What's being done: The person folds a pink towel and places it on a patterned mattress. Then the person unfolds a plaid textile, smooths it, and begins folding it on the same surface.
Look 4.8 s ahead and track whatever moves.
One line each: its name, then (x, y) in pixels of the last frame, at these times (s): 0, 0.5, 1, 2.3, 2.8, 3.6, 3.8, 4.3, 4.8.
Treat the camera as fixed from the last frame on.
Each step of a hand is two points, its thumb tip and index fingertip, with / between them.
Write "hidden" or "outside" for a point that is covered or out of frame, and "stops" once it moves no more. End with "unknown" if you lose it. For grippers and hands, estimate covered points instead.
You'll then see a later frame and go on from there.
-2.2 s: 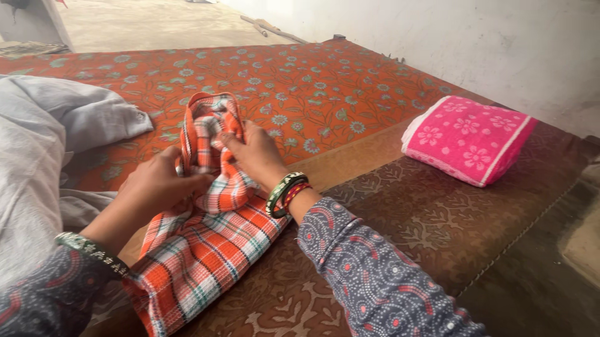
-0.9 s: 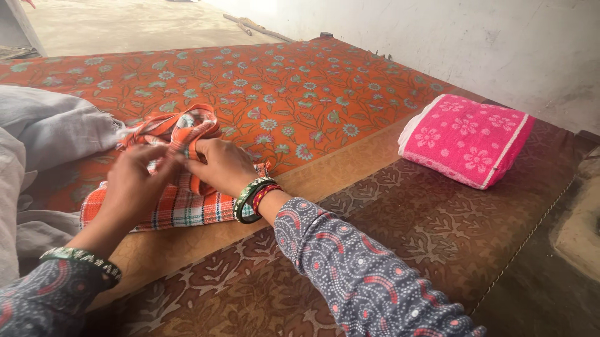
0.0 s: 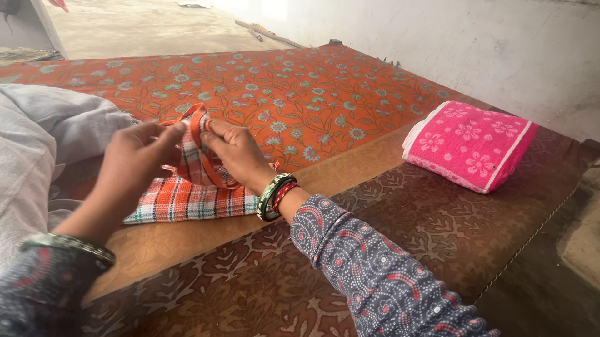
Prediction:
orange plaid cloth: (195, 180) (192, 172) (185, 182) (178, 198) (181, 192) (203, 182) (221, 188) (228, 198) (209, 194)
left hand: (181, 127)/(180, 139) (139, 118)/(140, 121) (165, 152)/(177, 156) (170, 147)/(161, 135) (135, 131)/(134, 105) (231, 184)/(215, 169) (225, 188)/(221, 178) (227, 214)/(227, 184) (163, 188)/(182, 160)
right hand: (200, 131)/(192, 136) (240, 138)/(231, 143) (214, 129)/(200, 164) (183, 148)/(176, 147) (190, 136)/(220, 131) (202, 125)/(212, 132) (198, 120)/(206, 132) (230, 102)/(231, 115) (204, 102)/(214, 96)

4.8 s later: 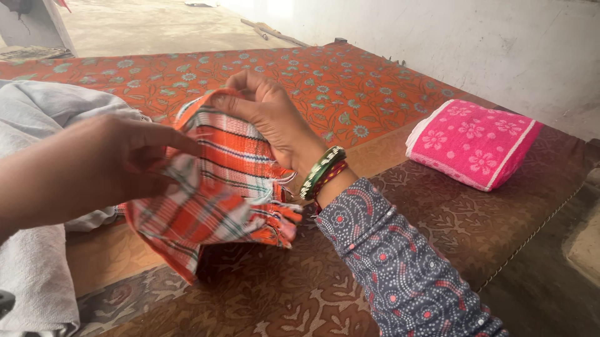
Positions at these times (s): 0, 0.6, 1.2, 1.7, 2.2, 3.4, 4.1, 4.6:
orange plaid cloth: (217, 187) (210, 193) (211, 189) (212, 192) (210, 192) (221, 172) (245, 150) (251, 150)
left hand: (175, 180)/(192, 155) (187, 144)/(197, 132) (180, 136)/(184, 127) (210, 132)/(203, 110) (197, 132)/(199, 123) (180, 151)/(170, 139) (183, 157)/(173, 161) (199, 168)/(206, 171)
right hand: (214, 100)/(222, 94) (195, 120)/(183, 103) (215, 122)/(215, 123) (210, 114)/(199, 104) (214, 124)/(196, 113) (235, 82)/(232, 83) (303, 44)/(292, 42) (311, 46)/(303, 44)

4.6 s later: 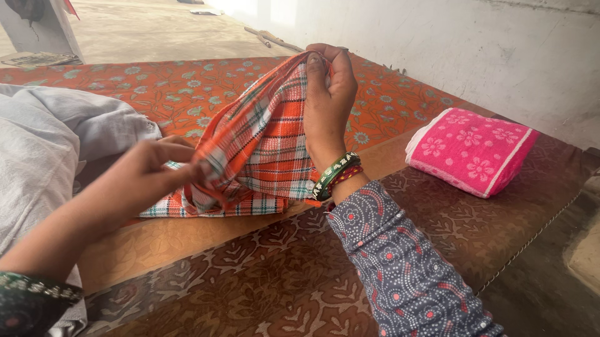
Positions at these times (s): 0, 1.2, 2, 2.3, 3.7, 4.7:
orange plaid cloth: (255, 154) (261, 159) (235, 173) (235, 179) (224, 196) (217, 211)
left hand: (205, 172)/(212, 175) (229, 163)/(225, 173) (197, 137)/(194, 128) (203, 126)/(193, 119) (174, 137)/(177, 145) (209, 268)/(220, 241)
right hand: (312, 57)/(305, 55) (299, 68)/(294, 68) (233, 96)/(229, 85) (200, 140)/(199, 123) (246, 109)/(257, 114) (236, 119)/(242, 116)

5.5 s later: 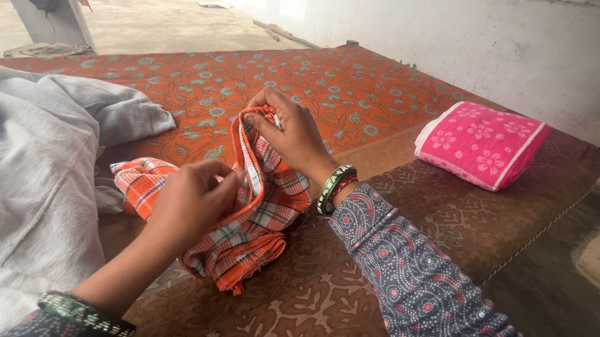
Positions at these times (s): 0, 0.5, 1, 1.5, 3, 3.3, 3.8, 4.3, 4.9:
orange plaid cloth: (246, 201) (252, 193) (254, 191) (254, 190) (235, 205) (231, 204) (246, 165) (215, 236) (215, 213)
left hand: (243, 176)/(235, 184) (231, 138)/(235, 148) (225, 154)/(236, 146) (227, 143)/(229, 166) (251, 97)/(250, 94) (240, 95)/(246, 89) (282, 199)/(254, 178) (213, 199)/(210, 185) (236, 132)/(220, 104)
right hand: (245, 115)/(251, 113) (280, 87)/(284, 87) (290, 82)/(293, 85) (295, 83)/(299, 84) (268, 86)/(253, 81) (248, 110)/(237, 112) (292, 73)/(296, 78) (215, 207)/(224, 188) (231, 125)/(221, 115)

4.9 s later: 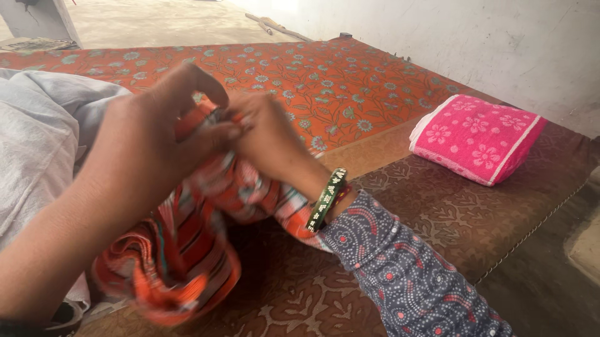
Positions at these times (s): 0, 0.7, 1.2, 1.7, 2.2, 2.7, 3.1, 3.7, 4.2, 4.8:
orange plaid cloth: (199, 217) (193, 213) (237, 176) (216, 210) (240, 153) (225, 188) (218, 194) (246, 171) (233, 190) (225, 211)
left hand: (218, 130)/(200, 101) (195, 131)/(191, 115) (163, 164)/(163, 167) (216, 134)/(210, 120) (168, 161)/(155, 160) (174, 134)/(167, 123) (183, 148)/(179, 151) (185, 143)/(175, 119) (193, 126)/(182, 112) (204, 153)/(194, 146)
right hand: (214, 124)/(203, 114) (207, 165)/(190, 100) (278, 79)/(270, 75) (217, 161)/(196, 128) (281, 81)/(274, 78) (251, 124)/(241, 109) (233, 134)/(228, 108) (263, 110)/(261, 102) (230, 151)/(211, 92) (213, 182)/(180, 119)

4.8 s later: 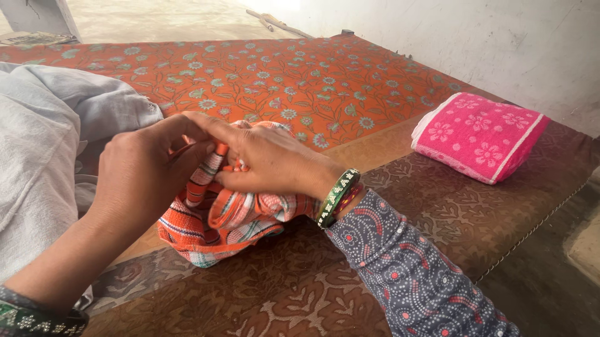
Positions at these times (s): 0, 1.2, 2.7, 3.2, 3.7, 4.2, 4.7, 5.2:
orange plaid cloth: (230, 204) (242, 186) (232, 187) (235, 180) (235, 174) (239, 174) (243, 181) (247, 180)
left hand: (209, 146)/(199, 138) (237, 239)/(229, 222) (207, 141)/(201, 103) (204, 164)/(180, 163) (188, 152)/(162, 154) (171, 164)/(186, 150) (213, 148)/(187, 125) (195, 139)/(214, 112)
right hand: (218, 174)/(185, 110) (232, 129)/(236, 128) (226, 151)/(231, 147) (235, 127)/(248, 138) (246, 118)/(261, 130) (251, 122)/(246, 120) (235, 133)/(234, 125) (252, 124)/(247, 121)

